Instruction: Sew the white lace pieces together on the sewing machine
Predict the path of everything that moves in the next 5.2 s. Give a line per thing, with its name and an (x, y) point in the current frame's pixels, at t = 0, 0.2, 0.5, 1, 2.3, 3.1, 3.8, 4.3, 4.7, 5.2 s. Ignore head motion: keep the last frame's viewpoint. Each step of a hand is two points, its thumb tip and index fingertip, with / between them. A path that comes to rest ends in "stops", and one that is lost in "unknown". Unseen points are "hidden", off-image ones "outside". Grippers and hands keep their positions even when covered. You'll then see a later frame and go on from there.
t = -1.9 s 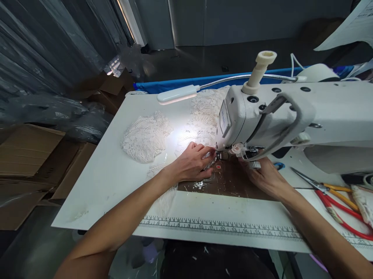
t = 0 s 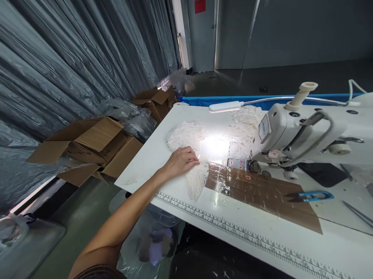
white lace piece: (196, 178) (203, 180) (230, 234) (230, 185) (234, 186) (232, 179) (232, 176) (230, 176) (231, 173) (229, 171)
left hand: (199, 162)/(197, 163) (211, 175)/(209, 177) (248, 224)/(253, 214) (224, 164)/(226, 159) (244, 173)/(240, 177) (247, 168)/(242, 158) (244, 191)/(241, 189) (243, 192)/(239, 193) (242, 187)/(239, 188) (243, 189)/(243, 186)

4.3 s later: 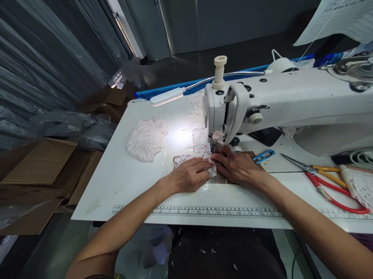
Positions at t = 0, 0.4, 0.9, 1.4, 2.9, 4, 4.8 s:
white lace piece: (197, 165) (197, 163) (195, 161) (195, 160) (195, 160) (195, 156) (197, 154)
left hand: (209, 177)/(206, 179) (206, 173)/(205, 174) (208, 174)/(209, 171) (205, 170)/(205, 171) (205, 170)/(205, 172) (206, 168)/(206, 161) (209, 165)/(210, 155)
right hand: (217, 165)/(213, 158) (223, 163)/(211, 156) (219, 161)/(212, 152) (223, 163)/(212, 157) (227, 164)/(217, 156) (224, 173)/(211, 169) (222, 172)/(211, 166)

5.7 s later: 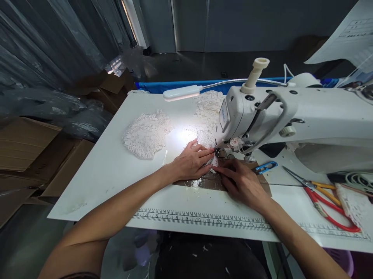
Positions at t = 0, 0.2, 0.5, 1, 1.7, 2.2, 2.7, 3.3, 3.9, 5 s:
white lace piece: (201, 153) (201, 152) (202, 151) (201, 146) (203, 149) (204, 147) (205, 149) (202, 140) (199, 137) (204, 143)
blue thread snips: (263, 168) (263, 168) (263, 168) (263, 168) (263, 168) (263, 168) (264, 168) hidden hidden (254, 163)
left hand: (212, 167)/(216, 158) (212, 167)/(216, 159) (212, 167)/(215, 163) (214, 160)/(215, 155) (213, 165)/(214, 165) (214, 164)/(213, 164) (213, 165)/(214, 166) (217, 160)/(214, 152) (213, 157)/(214, 145) (214, 163)/(211, 162)
right hand: (224, 177)/(213, 169) (224, 178)/(214, 170) (224, 178)/(214, 169) (223, 169)/(216, 159) (235, 166)/(228, 157) (235, 167)/(227, 157) (253, 166)/(244, 157) (240, 170)/(234, 166) (219, 158)/(224, 158) (249, 168)/(251, 163)

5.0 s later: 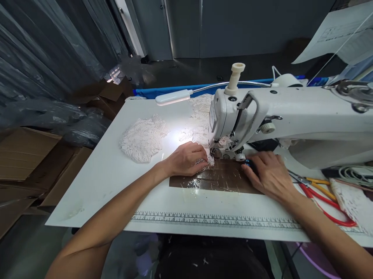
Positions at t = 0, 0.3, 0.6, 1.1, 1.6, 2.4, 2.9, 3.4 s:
blue thread snips: (248, 162) (256, 157) stops
left hand: (209, 163)/(206, 163) (207, 159)/(208, 160) (209, 163)/(208, 165) (209, 163)/(209, 164) (210, 165)/(210, 164) (208, 166)/(209, 164) (207, 164)/(209, 159) (208, 164)/(209, 155)
right hand: (244, 166)/(246, 162) (231, 160)/(229, 161) (224, 162)/(220, 160) (223, 168)/(212, 162) (223, 169)/(212, 164) (219, 172)/(211, 162) (218, 169)/(212, 159) (229, 154)/(224, 153)

